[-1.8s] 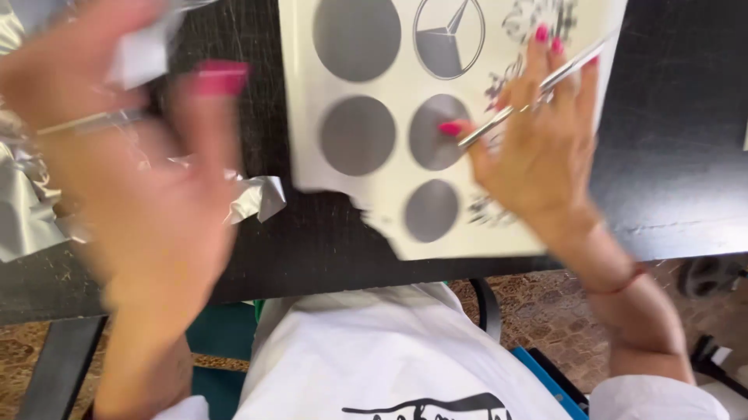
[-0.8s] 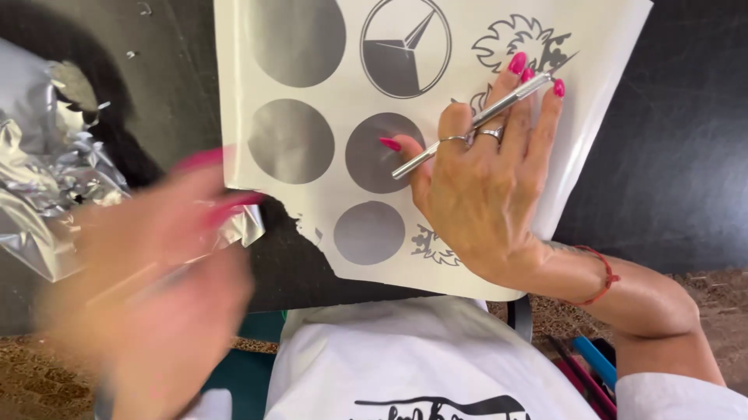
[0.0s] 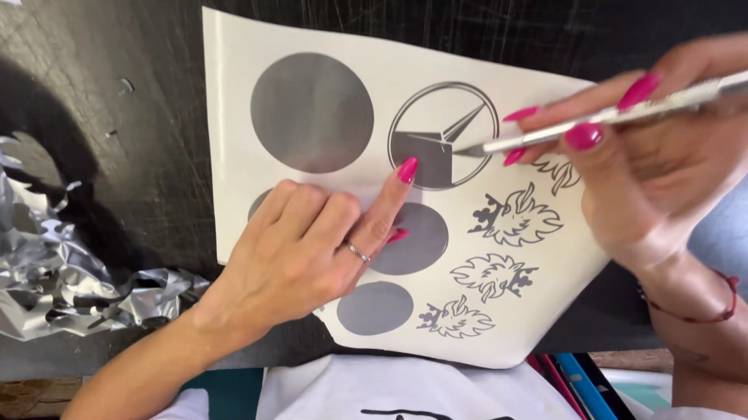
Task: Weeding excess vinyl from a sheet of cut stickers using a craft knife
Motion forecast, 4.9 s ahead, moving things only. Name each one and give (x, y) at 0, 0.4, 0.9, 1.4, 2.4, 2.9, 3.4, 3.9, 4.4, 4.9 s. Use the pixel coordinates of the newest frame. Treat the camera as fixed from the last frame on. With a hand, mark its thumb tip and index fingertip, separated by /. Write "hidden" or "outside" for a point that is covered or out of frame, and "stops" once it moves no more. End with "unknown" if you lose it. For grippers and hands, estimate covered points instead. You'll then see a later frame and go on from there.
silver craft knife: (619, 114) (602, 123) (616, 125) (616, 128) (586, 131) (594, 129) stops
left hand: (396, 216)/(407, 174) (393, 213)/(401, 172) (393, 209)/(407, 171) (395, 206)/(407, 170) (359, 214)/(421, 167) (387, 197)/(422, 168) (379, 204)/(424, 168) (372, 210)/(426, 161) (371, 209)/(433, 163) (365, 211)/(432, 162)
right hand: (584, 111)/(631, 101) (564, 115)/(534, 129) (566, 118)/(566, 152) (569, 121)/(578, 154) (565, 127)/(535, 128) (579, 129)/(613, 116) (570, 123)/(565, 131) (574, 124)/(583, 118) (567, 123)/(539, 122) (573, 127)/(539, 135)

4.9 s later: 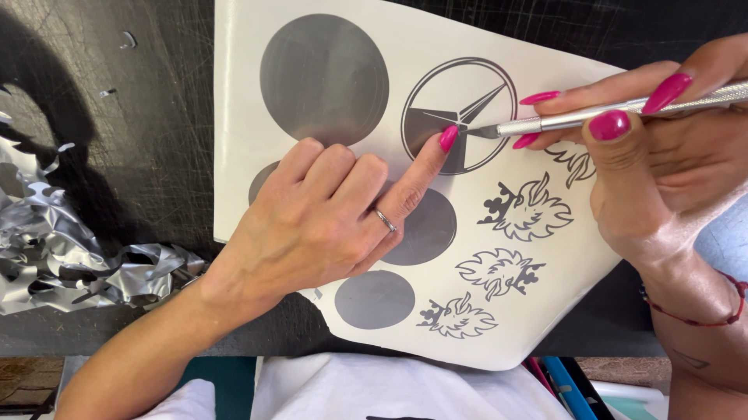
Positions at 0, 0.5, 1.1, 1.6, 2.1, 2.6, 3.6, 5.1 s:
silver craft knife: (628, 108) (633, 105) (633, 108) (634, 106) (632, 106) (644, 106) (686, 99) (711, 94)
left hand: (372, 191)/(446, 141) (384, 192)/(448, 140) (373, 194)/(447, 141) (375, 192)/(450, 141) (370, 194)/(450, 140) (403, 175)/(446, 127) (442, 132)/(448, 119) (448, 104)/(454, 101)
right hand: (604, 103)/(561, 118) (595, 97)/(561, 107) (599, 97)/(556, 119) (593, 94)/(560, 113) (598, 91)/(557, 117) (598, 95)/(562, 107) (611, 86)/(656, 89) (639, 91)/(635, 105)

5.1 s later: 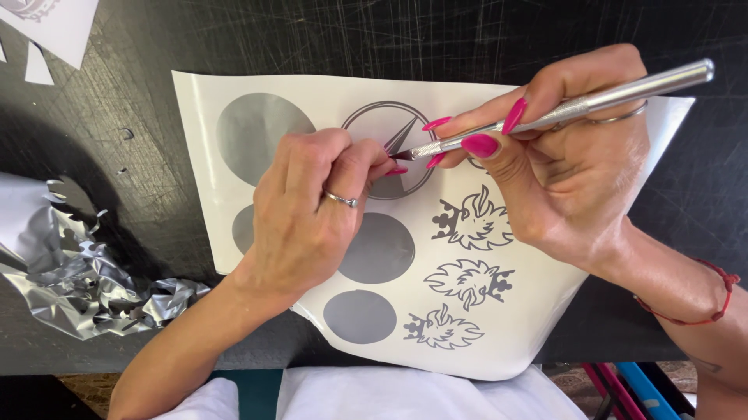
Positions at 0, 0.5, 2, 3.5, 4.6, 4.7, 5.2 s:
white sticker sheet with silver decals: (392, 210) (392, 210) (371, 209) (348, 216) (334, 221) stops
silver craft knife: (555, 114) (557, 111) (503, 127) (484, 132) (473, 135) stops
left hand: (373, 141)/(372, 141) (369, 156)/(364, 157) (351, 196)/(338, 182) (347, 188)/(321, 192) (347, 189)/(325, 195) (348, 189)/(322, 199) (352, 189)/(318, 203)
right hand: (484, 123)/(507, 128) (482, 122)/(511, 124) (454, 126)/(455, 147) (459, 119)/(473, 149) (448, 126)/(481, 126) (447, 128)/(486, 118) (449, 129)/(489, 123)

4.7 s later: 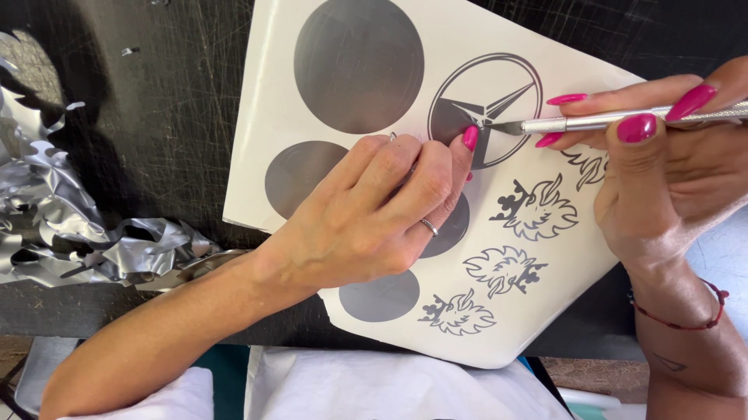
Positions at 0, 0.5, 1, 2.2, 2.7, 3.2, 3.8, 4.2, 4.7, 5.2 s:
silver craft knife: (649, 115) (648, 114) (642, 116) (675, 118) (695, 116) (689, 121) (714, 127) (722, 125) outside (744, 126)
left hand: (471, 149)/(445, 153) (475, 150)/(440, 157) (468, 152)/(437, 154) (426, 152)/(441, 130) (463, 123)/(477, 105) (459, 77)/(477, 99) (474, 86)/(472, 98) (441, 94)/(476, 86) (464, 78)/(483, 98) (422, 87)/(471, 95)
right hand: (642, 100)/(657, 102) (643, 102)/(653, 108) (634, 102)/(594, 125) (635, 107)/(633, 124) (642, 100)/(674, 122) (639, 111)/(605, 116) (659, 116)/(635, 132) (659, 110)/(688, 131) (675, 114)/outside (663, 113)/(712, 111)

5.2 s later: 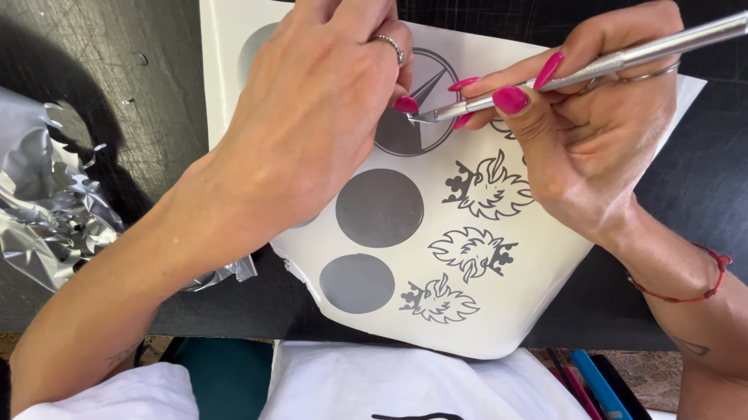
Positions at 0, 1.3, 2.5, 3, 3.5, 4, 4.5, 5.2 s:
silver craft knife: (582, 72) (548, 78) (555, 87) (548, 85) (550, 69) (538, 78) (549, 82) (562, 81)
thin vinyl sliver: hidden (201, 73) hidden hidden (334, 153) (334, 144) stops
wedge-shaped silver vinyl piece: (400, 133) (400, 133) (400, 133) (400, 133) (400, 133) (400, 133) (412, 131) (417, 141)
left hand: (339, 90)/(380, 90) (301, 132)/(242, 105) (349, 147)/(321, 148) (349, 144)/(300, 124) (291, 148)/(293, 141) (370, 201)/(361, 182) (357, 101)/(389, 97) (368, 91)/(397, 110)
right hand: (507, 74)/(557, 65) (489, 71)/(534, 85) (498, 80)/(542, 84) (497, 78)/(539, 77) (506, 59)/(490, 76) (509, 65)/(489, 84) (509, 74)/(485, 94) (518, 75)/(488, 75)

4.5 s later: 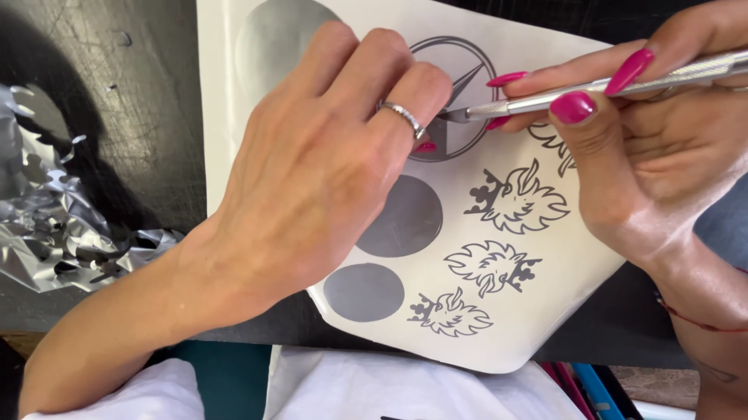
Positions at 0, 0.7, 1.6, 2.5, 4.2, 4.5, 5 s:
silver craft knife: (608, 89) (623, 87) (649, 99) (649, 100) (535, 64) (482, 102) hidden
wedge-shaped silver vinyl piece: (435, 135) (438, 147) (435, 148) (393, 101) hidden hidden hidden
left hand: (374, 99)/(413, 98) (388, 89)/(421, 113) (372, 110)/(393, 145) (360, 91)/(365, 89) (54, 225)/(40, 223) outside outside
right hand: (562, 77)/(523, 96) (572, 78)/(528, 74) (567, 100)/(654, 83) (568, 100)/(612, 93) (534, 67)/(514, 38) (467, 90)/(464, 102) unknown

